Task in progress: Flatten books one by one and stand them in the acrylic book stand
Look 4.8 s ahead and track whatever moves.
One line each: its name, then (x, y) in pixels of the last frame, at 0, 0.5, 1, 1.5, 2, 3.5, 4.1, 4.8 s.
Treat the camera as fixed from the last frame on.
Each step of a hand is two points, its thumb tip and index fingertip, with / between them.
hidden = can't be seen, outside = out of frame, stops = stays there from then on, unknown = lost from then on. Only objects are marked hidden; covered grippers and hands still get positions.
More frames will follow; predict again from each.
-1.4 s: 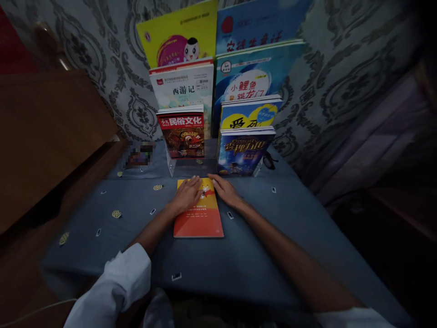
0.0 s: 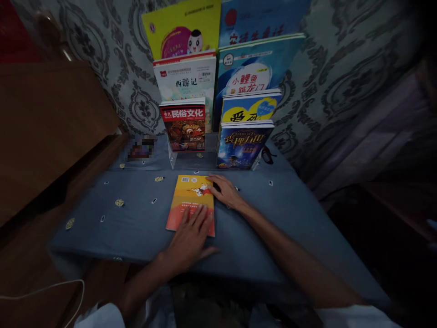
orange and yellow paperback book: (192, 202) (183, 224) (184, 224) (193, 202) (196, 194) stops
left hand: (220, 249)/(215, 214) (198, 267)/(205, 242) (209, 277)/(207, 240) (214, 239)/(215, 215) (194, 189)/(197, 181) (189, 180)/(190, 171) stops
right hand: (208, 186)/(203, 179) (205, 201)/(197, 195) (205, 200)/(197, 196) (212, 187)/(206, 183) (211, 183)/(206, 178) (211, 182)/(208, 171) stops

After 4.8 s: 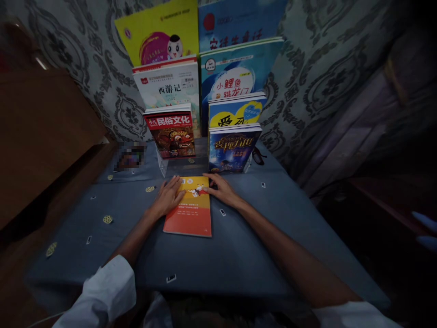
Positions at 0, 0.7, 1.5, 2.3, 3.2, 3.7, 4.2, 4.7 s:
left hand: (183, 191)/(183, 180) (183, 190)/(189, 181) (199, 190)/(206, 180) (204, 189)/(209, 179) (214, 224)/(214, 203) (216, 248)/(218, 215) (189, 198)/(186, 182) (187, 196)/(182, 182)
right hand: (203, 188)/(200, 175) (203, 188)/(201, 176) (203, 188)/(203, 173) (206, 188)/(203, 173) (208, 185)/(200, 178) (202, 190)/(200, 179) (202, 190)/(200, 179) (203, 194)/(198, 185)

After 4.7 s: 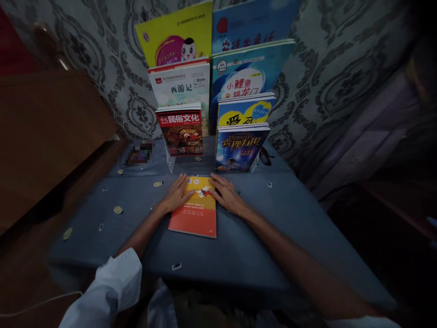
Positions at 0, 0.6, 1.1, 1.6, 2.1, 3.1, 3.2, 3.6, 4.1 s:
orange and yellow paperback book: (195, 205) (194, 235) (187, 248) (195, 196) (196, 201) (200, 204) stops
left hand: (193, 191)/(189, 178) (192, 213)/(191, 195) (183, 210)/(191, 205) (168, 186)/(181, 178) (185, 191)/(187, 188) (187, 189)/(187, 181) (187, 189)/(187, 181) (193, 187)/(195, 181) (208, 186)/(213, 179)
right hand: (209, 190)/(205, 182) (215, 281)/(197, 240) (199, 271)/(185, 259) (208, 178)/(204, 177) (202, 168)/(202, 179) (216, 180)/(211, 175) stops

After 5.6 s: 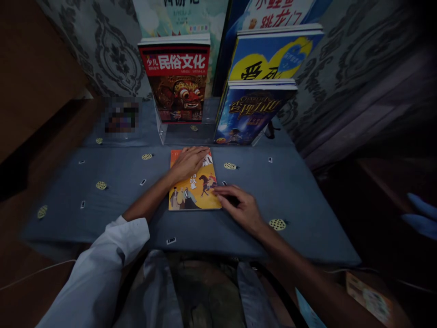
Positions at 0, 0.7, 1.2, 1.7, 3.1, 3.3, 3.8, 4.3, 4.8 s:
left hand: (204, 158)/(211, 151) (176, 164)/(181, 155) (172, 178)/(178, 170) (173, 215)/(180, 201) (211, 205)/(213, 193) (211, 206)/(214, 193) (194, 190)/(193, 176) (197, 171)/(196, 158) (212, 167)/(213, 152)
right hand: (217, 195)/(212, 190) (214, 207)/(209, 194) (214, 208)/(210, 198) (215, 208)/(211, 198) (211, 146)/(204, 143) (210, 147)/(204, 144) (209, 152)/(203, 148) (213, 148)/(205, 145) (214, 146)/(205, 143)

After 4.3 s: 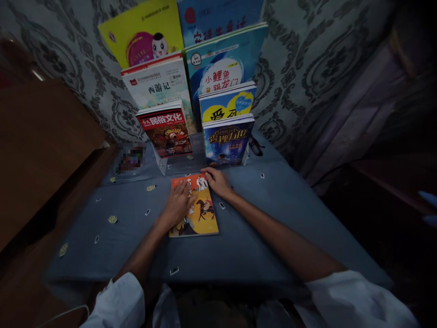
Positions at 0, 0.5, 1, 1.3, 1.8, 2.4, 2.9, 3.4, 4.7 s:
left hand: (194, 196)/(192, 184) (207, 191)/(206, 178) (212, 215)/(214, 196) (218, 250)/(222, 219) (209, 254)/(211, 228) (210, 259)/(209, 229) (207, 261)/(208, 231) (192, 224)/(191, 201) unknown
right hand: (206, 174)/(199, 172) (206, 172)/(199, 170) (205, 176)/(199, 172) (205, 177)/(198, 173) (183, 207)/(172, 205) (178, 194)/(172, 186) (193, 202)/(187, 192) (197, 213)/(194, 195) (197, 205)/(202, 184)

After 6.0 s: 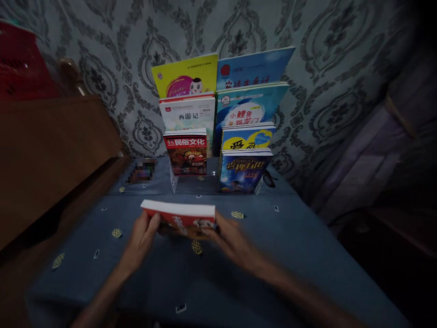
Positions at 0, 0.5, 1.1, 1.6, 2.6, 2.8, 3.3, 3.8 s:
orange and yellow paperback book: (181, 223) (189, 165) (189, 169) stops
left hand: (159, 210)/(164, 217) (172, 160)/(173, 155) (172, 159)/(174, 158) (171, 161)/(170, 159) (172, 164)/(174, 162) (172, 164)/(174, 163) (172, 165)/(174, 162) (177, 167)/(174, 162)
right hand: (205, 229)/(198, 221) (206, 169)/(203, 164) (204, 173)/(200, 162) (207, 173)/(203, 165) (207, 175)/(204, 161) stops

